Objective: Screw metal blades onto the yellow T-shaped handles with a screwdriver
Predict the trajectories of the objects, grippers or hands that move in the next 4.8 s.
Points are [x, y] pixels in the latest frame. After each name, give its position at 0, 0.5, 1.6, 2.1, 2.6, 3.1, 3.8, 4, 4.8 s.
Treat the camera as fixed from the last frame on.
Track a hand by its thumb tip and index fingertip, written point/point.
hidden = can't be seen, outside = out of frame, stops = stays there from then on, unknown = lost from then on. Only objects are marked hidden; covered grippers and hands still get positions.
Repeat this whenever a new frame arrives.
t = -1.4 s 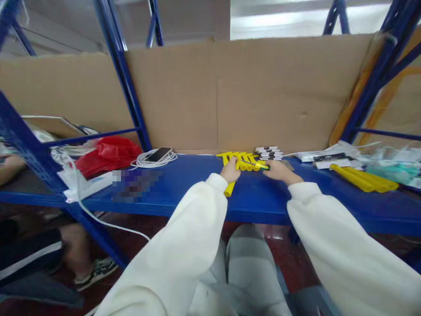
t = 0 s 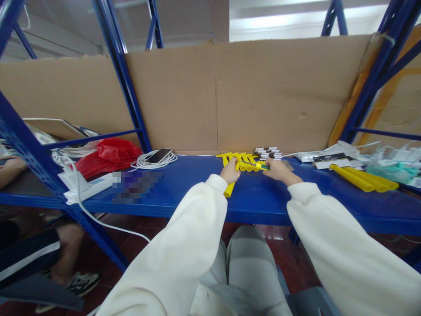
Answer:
yellow and green screwdriver: [261, 167] [261, 167] [254, 175] stops
yellow T-shaped handle: [232, 179] [232, 179] [236, 176] [242, 175] [242, 174] [241, 174] [240, 174] [239, 174] [250, 171]
left hand: [238, 171]/[240, 162] [239, 172]/[240, 161] [242, 168]/[245, 155] [246, 171]/[253, 158] [247, 172]/[254, 159] [245, 171]/[251, 158] [246, 170]/[250, 158] [245, 170]/[250, 157] [258, 163]/[260, 151]
right hand: [264, 171]/[263, 168] [264, 172]/[263, 168] [251, 179]/[255, 177] [253, 163]/[253, 161] [252, 162]/[255, 164] [252, 162]/[253, 164] [285, 170]/[284, 171] [286, 169]/[285, 169] [283, 164]/[280, 164]

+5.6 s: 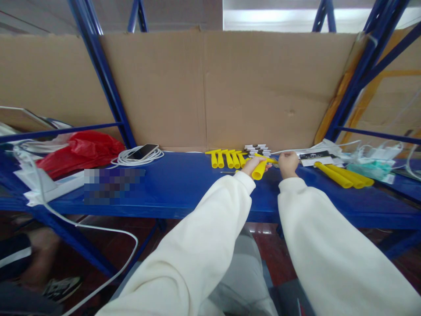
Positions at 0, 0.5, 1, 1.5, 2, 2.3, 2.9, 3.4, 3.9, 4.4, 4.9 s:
yellow T-shaped handle: [262, 168] [243, 162] [215, 162] [221, 167] [236, 160] [233, 162] [233, 164] [234, 164] [236, 164] stops
small yellow clamp plate: hidden hidden hidden hidden hidden hidden hidden hidden [245, 157] [246, 157] [257, 149]
left hand: [266, 160]/[269, 158] [248, 153]/[249, 149] [220, 152]/[218, 141] [226, 158]/[225, 143] [233, 165]/[246, 156] [232, 168]/[246, 161] [230, 169]/[245, 163] [232, 168]/[242, 162] [233, 169]/[243, 164] [233, 170]/[244, 164] [232, 169]/[243, 160]
right hand: [283, 154]/[280, 153] [265, 164]/[265, 169] [265, 163]/[264, 169] [266, 159]/[263, 165] [253, 149]/[253, 157] [248, 159]/[249, 161] [281, 160]/[286, 160] [261, 154]/[261, 146] [248, 162]/[236, 155] [248, 161]/[237, 155] [251, 154]/[249, 150]

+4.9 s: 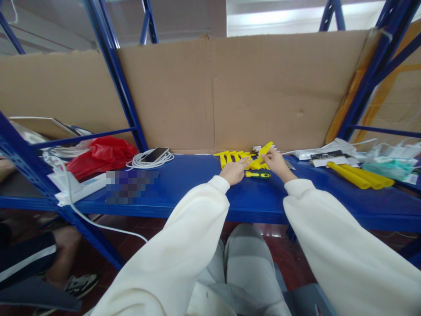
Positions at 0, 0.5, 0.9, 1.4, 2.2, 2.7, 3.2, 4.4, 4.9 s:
yellow T-shaped handle: [247, 165] [248, 165] [248, 166] [252, 161] [226, 143] [217, 158] stops
small yellow clamp plate: [266, 149] [266, 163] hidden hidden hidden hidden hidden hidden hidden
left hand: [241, 170]/[252, 161] [242, 170]/[253, 163] [243, 171]/[253, 159] [244, 172]/[252, 159] [224, 154]/[223, 155] [218, 162]/[214, 162] [224, 167]/[223, 162] [220, 167]/[222, 164] [220, 168]/[223, 163]
right hand: [259, 155]/[257, 151] [262, 157]/[262, 153] [251, 160]/[247, 157] [263, 154]/[261, 150] [265, 151]/[268, 146] [261, 156]/[261, 152] [261, 157]/[260, 155] [262, 161]/[260, 159] [262, 161]/[260, 159]

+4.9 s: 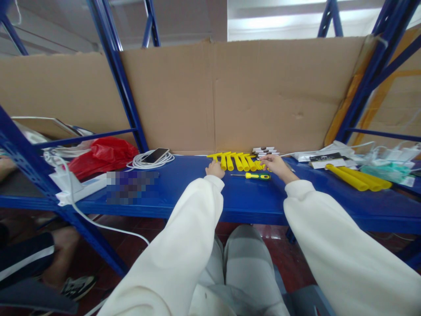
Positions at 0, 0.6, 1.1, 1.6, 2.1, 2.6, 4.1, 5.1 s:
yellow T-shaped handle: [346, 177] [346, 177] [346, 177] [340, 169] [273, 124] [239, 157] [239, 157] [231, 160]
black and white card sleeve: [326, 161] [326, 161] [326, 161] [327, 160] [276, 116] [235, 150] [241, 153] [237, 154]
left hand: [220, 169]/[223, 164] [224, 169]/[228, 162] [226, 171]/[232, 167] [226, 169]/[230, 164] [229, 158]/[224, 147] [231, 157]/[233, 156] [242, 161]/[241, 158] [227, 145]/[231, 151]

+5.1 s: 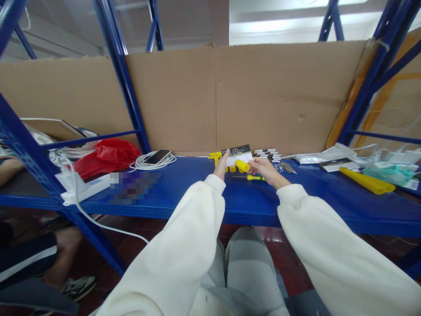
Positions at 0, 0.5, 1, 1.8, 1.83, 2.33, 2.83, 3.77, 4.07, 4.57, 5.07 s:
yellow and green screwdriver: [254, 177] [254, 177] [254, 177] [254, 177] [254, 177] [254, 177] [254, 177] [256, 172] [260, 166] stops
yellow T-shaped handle: [234, 162] [216, 157] [219, 158] [224, 161] [224, 161] [227, 163] [228, 163] [229, 172] stops
black and white card sleeve: [239, 155] [244, 166] [253, 164] [265, 155] [265, 155] [268, 146] [265, 152] stops
left hand: [229, 147]/[233, 153] [220, 150]/[220, 152] unknown
right hand: [244, 158]/[250, 166] [248, 155]/[253, 161] [255, 154]/[258, 154] [264, 149]/[271, 156] [265, 148]/[271, 156] [279, 145]/[278, 146] [276, 151]/[280, 145] [256, 174]/[254, 173] [260, 169]/[258, 166] stops

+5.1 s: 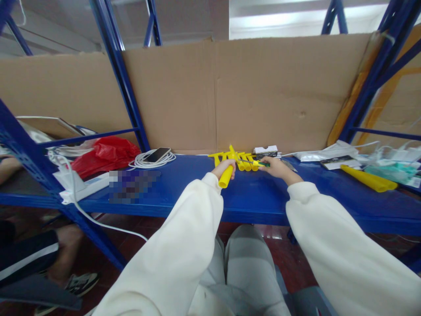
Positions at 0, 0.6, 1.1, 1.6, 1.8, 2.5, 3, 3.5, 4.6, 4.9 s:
left hand: [235, 162]/[236, 161] [236, 164]/[238, 164] [237, 170]/[237, 169] [237, 171]/[237, 167] [237, 171]/[238, 168] [240, 173]/[240, 166] [239, 172]/[241, 169] [238, 171]/[241, 168] stops

